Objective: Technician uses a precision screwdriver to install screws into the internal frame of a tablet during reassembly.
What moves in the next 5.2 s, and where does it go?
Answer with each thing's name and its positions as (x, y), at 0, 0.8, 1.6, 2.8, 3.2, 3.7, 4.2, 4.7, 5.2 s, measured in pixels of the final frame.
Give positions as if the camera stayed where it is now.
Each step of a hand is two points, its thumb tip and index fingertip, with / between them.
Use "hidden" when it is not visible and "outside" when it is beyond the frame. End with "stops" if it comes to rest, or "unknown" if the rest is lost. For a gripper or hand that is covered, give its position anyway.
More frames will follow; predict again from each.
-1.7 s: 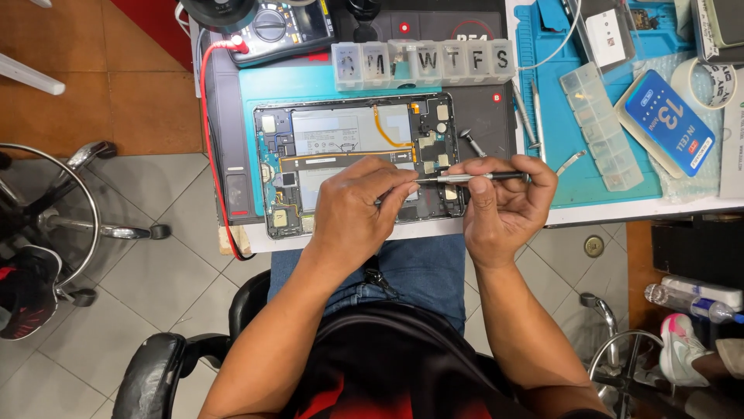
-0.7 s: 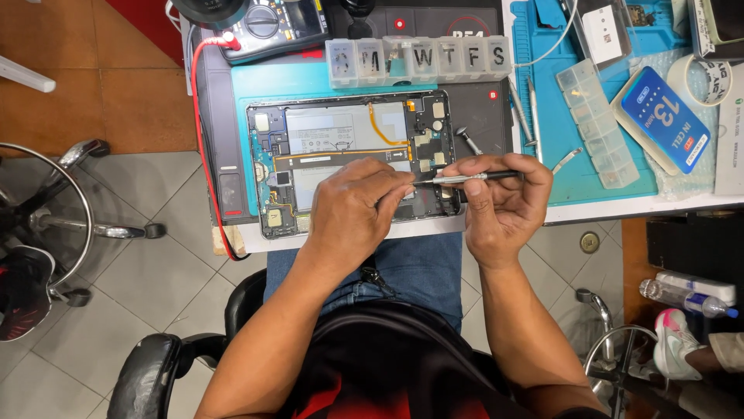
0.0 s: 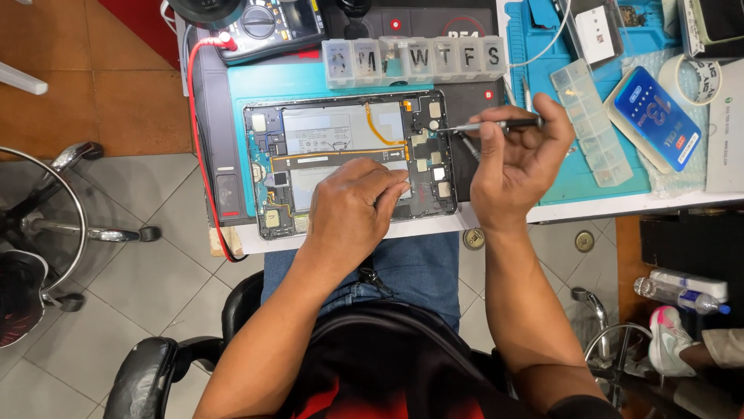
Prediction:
precision screwdriver with black and silver handle: (488, 126) (465, 123) (449, 118) (487, 135) (464, 191) (458, 185) (459, 185) (490, 188) (508, 204)
right hand: (492, 124)/(542, 100) (464, 120)/(497, 85) (438, 110)/(459, 78) (479, 136)/(525, 103) (465, 195)/(520, 168) (460, 189)/(508, 163) (461, 187)/(508, 163) (494, 191)/(550, 166) (505, 204)/(557, 177)

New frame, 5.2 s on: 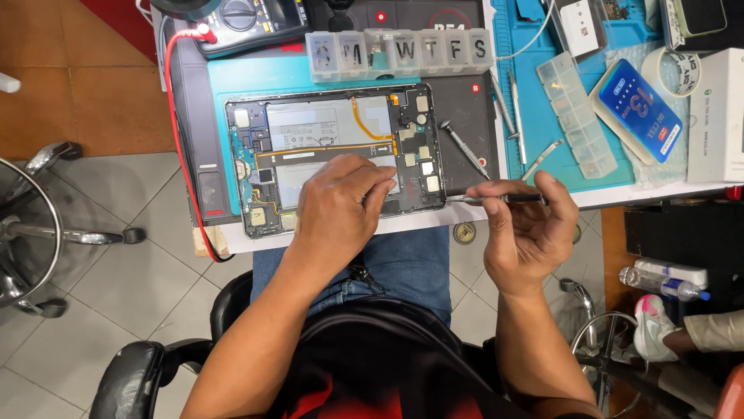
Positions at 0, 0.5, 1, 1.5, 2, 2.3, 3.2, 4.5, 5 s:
precision screwdriver with black and silver handle: (496, 198) (484, 199) (474, 204) (472, 212) (464, 200) (459, 200) (479, 201) (444, 193) (445, 191)
left hand: (388, 178)/(395, 175) (388, 177)/(394, 176) (388, 178)/(394, 176) (387, 178)/(393, 178) (390, 179)/(392, 178) (393, 182)/(392, 181) (389, 184)/(389, 186) stops
right hand: (494, 198)/(545, 170) (476, 202)/(516, 172) (456, 205)/(497, 179) (452, 212)/(485, 196) (460, 203)/(480, 175) (452, 202)/(473, 174) (478, 204)/(535, 178) (446, 197)/(483, 174) (447, 196)/(482, 174)

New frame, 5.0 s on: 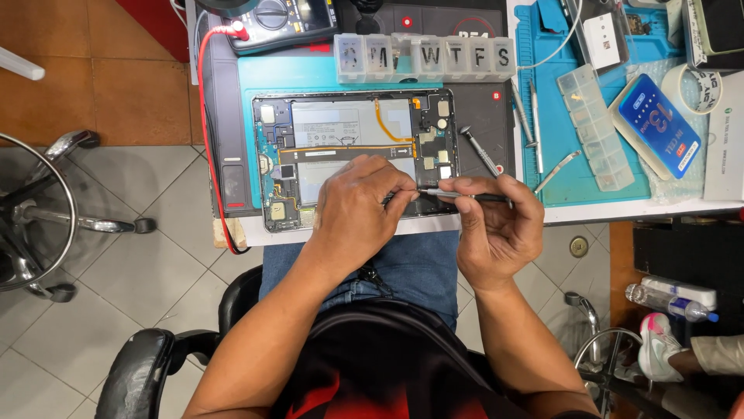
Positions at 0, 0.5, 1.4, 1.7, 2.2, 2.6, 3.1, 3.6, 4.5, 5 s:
precision screwdriver with black and silver handle: (465, 194) (508, 178) (498, 165) (494, 173) (494, 166) (489, 165) (495, 162) (486, 160) (455, 54) (454, 57)
left hand: (408, 187)/(410, 191) (415, 194)/(412, 180) (418, 196)/(412, 183) stops
right hand: (467, 199)/(503, 179) (513, 179)/(559, 157) (498, 165)/(524, 138) (470, 164)/(501, 146) (495, 166)/(517, 133) (485, 166)/(493, 137) (474, 160)/(506, 136) (470, 159)/(503, 128) (448, 49)/(466, 51) (449, 54)/(472, 56)

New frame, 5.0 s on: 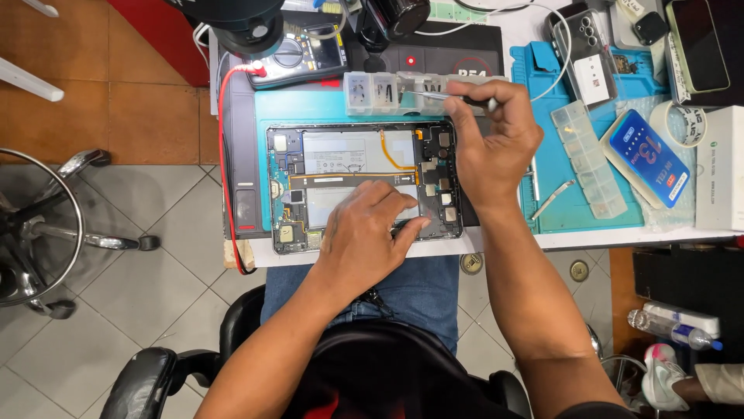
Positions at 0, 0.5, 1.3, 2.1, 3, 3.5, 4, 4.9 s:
precision screwdriver with black and silver handle: (456, 98) (475, 185) (465, 197) (517, 190) (494, 164) (482, 156) stops
left hand: (426, 220)/(412, 204) (411, 202)/(408, 184) (406, 200)/(412, 198) (414, 212)/(410, 180) (415, 213)/(411, 189) (425, 217)/(411, 192) (435, 232)/(418, 231) (271, 251)/(284, 268)
right hand: (451, 94)/(471, 97) (477, 185)/(512, 175) (466, 196)/(498, 183) (522, 190)/(563, 181) (491, 163)/(513, 141) (483, 157)/(502, 122) (487, 153)/(496, 127) (464, 148)/(501, 132)

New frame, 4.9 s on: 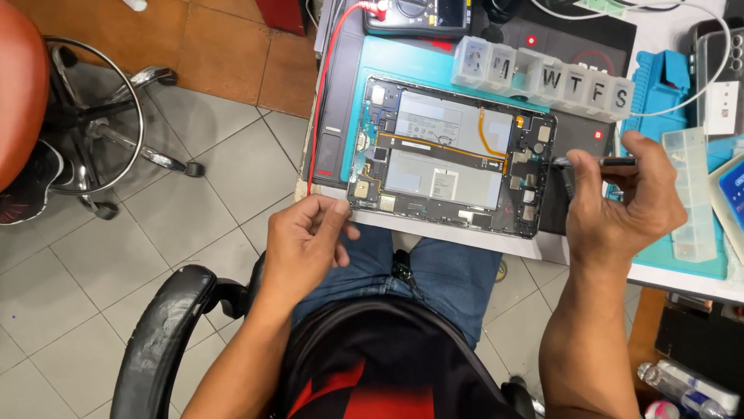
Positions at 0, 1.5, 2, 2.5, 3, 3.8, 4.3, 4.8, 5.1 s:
precision screwdriver with black and silver handle: (593, 162) (616, 185) (578, 93) (571, 89) (571, 87) (578, 89) (593, 90) (505, 214) (478, 214)
left hand: (344, 203)/(350, 223) (403, 203)/(411, 217) (417, 208)/(405, 224) (426, 213)/(424, 218) (430, 216)/(421, 217) (429, 215)/(419, 216) (436, 217)/(414, 220) (434, 215)/(420, 199) (430, 213)/(422, 196)
right hand: (573, 147)/(626, 139) (605, 178)/(682, 175) (568, 91)/(591, 94) (560, 87)/(579, 87) (561, 84)/(581, 83) (569, 88)/(591, 85) (585, 89)/(613, 87) (510, 217)/(552, 205) (486, 217)/(522, 205)

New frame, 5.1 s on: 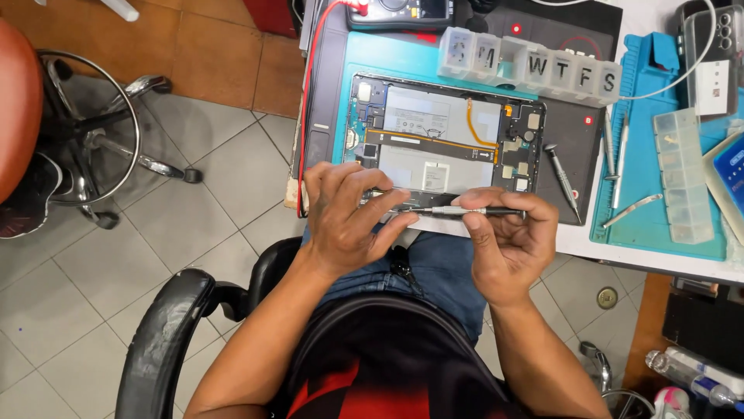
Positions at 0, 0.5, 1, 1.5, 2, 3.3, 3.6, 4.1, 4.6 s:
precision screwdriver with black and silver handle: (465, 211) (467, 210) (466, 209) (481, 210) (521, 227) (448, 195) (429, 193) (447, 194) (438, 189)
left hand: (416, 212)/(407, 194) (412, 206)/(408, 204) (411, 205)/(407, 203) (408, 205)/(407, 203) (411, 207)/(410, 210) (395, 207)/(392, 213) (395, 209)/(388, 215) (388, 204)/(386, 212) (377, 197)/(376, 199)
right hand: (473, 213)/(509, 199) (472, 213)/(509, 199) (471, 211)/(506, 197) (486, 213)/(526, 202) (523, 229)/(577, 224) (432, 197)/(453, 177) (420, 199)/(426, 167) (436, 186)/(455, 177) (432, 192)/(434, 160)

